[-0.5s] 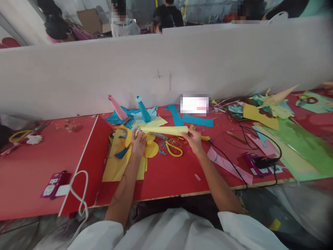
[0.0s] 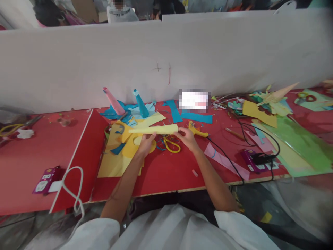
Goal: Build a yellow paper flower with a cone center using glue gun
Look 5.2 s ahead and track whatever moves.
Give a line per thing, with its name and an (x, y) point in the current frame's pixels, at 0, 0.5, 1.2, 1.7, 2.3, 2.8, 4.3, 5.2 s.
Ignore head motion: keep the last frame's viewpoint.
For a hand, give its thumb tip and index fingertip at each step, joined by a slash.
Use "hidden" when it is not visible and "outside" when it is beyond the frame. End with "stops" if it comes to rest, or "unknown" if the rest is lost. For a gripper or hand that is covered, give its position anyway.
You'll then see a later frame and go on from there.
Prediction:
pale yellow paper cone: (155, 130) (156, 133) (146, 130) (164, 98) (147, 90) (157, 94) (136, 88) (132, 84)
scissors with yellow and red handles: (166, 140) (166, 140) (166, 140) (170, 138) (176, 133) (181, 132) (168, 141) (169, 141)
left hand: (155, 133)/(154, 128) (161, 137)/(160, 132) (141, 128)/(147, 125) (170, 101)/(168, 99) (150, 89)/(151, 92) (165, 106)/(158, 97) (143, 92)/(142, 90) (145, 93)/(129, 78)
right hand: (174, 132)/(174, 132) (163, 145)/(162, 132) (168, 142)/(170, 136) (172, 139)/(173, 133) (170, 134)/(173, 141) (181, 134)/(171, 139) (164, 146)/(169, 152) (168, 147)/(168, 149)

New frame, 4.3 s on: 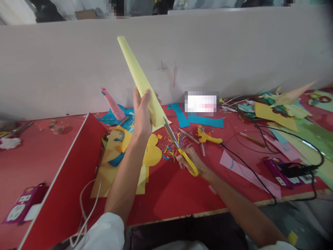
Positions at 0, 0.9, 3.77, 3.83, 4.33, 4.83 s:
pale yellow paper cone: (141, 83) (137, 77) hidden (141, 78) (143, 82) (139, 77)
left hand: (150, 88)/(147, 87) (153, 87)/(132, 71) unknown
right hand: (174, 156)/(179, 163) (181, 158)/(178, 159) (183, 157)/(177, 158) (183, 157)/(178, 159) (178, 153)/(181, 158) (182, 157)/(176, 158)

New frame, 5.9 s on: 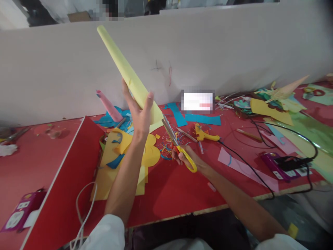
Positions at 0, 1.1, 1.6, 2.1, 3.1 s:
pale yellow paper cone: hidden (133, 80) (134, 77) (131, 75) (137, 70)

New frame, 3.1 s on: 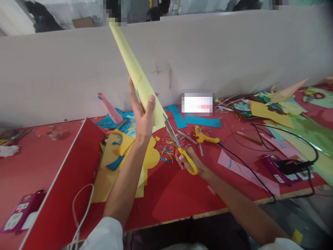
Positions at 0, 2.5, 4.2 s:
pale yellow paper cone: (137, 74) (129, 75) hidden
left hand: (152, 97)/(129, 76) (152, 96)/(134, 80) unknown
right hand: (178, 156)/(179, 161) (177, 161)/(173, 160) (177, 160)/(176, 161)

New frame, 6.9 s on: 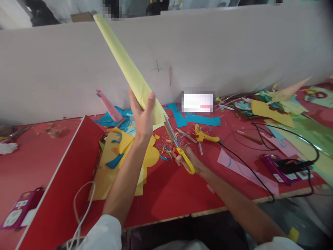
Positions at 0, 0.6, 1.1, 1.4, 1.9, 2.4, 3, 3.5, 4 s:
pale yellow paper cone: (130, 70) (128, 70) (131, 69) (130, 68) (126, 64) (129, 67) (132, 70) (132, 68) hidden

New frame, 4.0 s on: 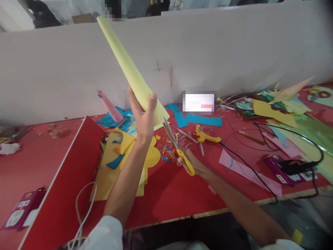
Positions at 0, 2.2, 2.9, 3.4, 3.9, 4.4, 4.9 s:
pale yellow paper cone: hidden (156, 55) (163, 125) (180, 138) (193, 127) (189, 130) (190, 133)
scissors with yellow and red handles: (178, 149) (155, 169) stops
right hand: (179, 159)/(175, 158) (157, 169)/(159, 161) (179, 148)/(171, 131) (187, 135)/(179, 128) (193, 129)/(197, 124) (189, 131)/(194, 127) (183, 137)/(188, 129)

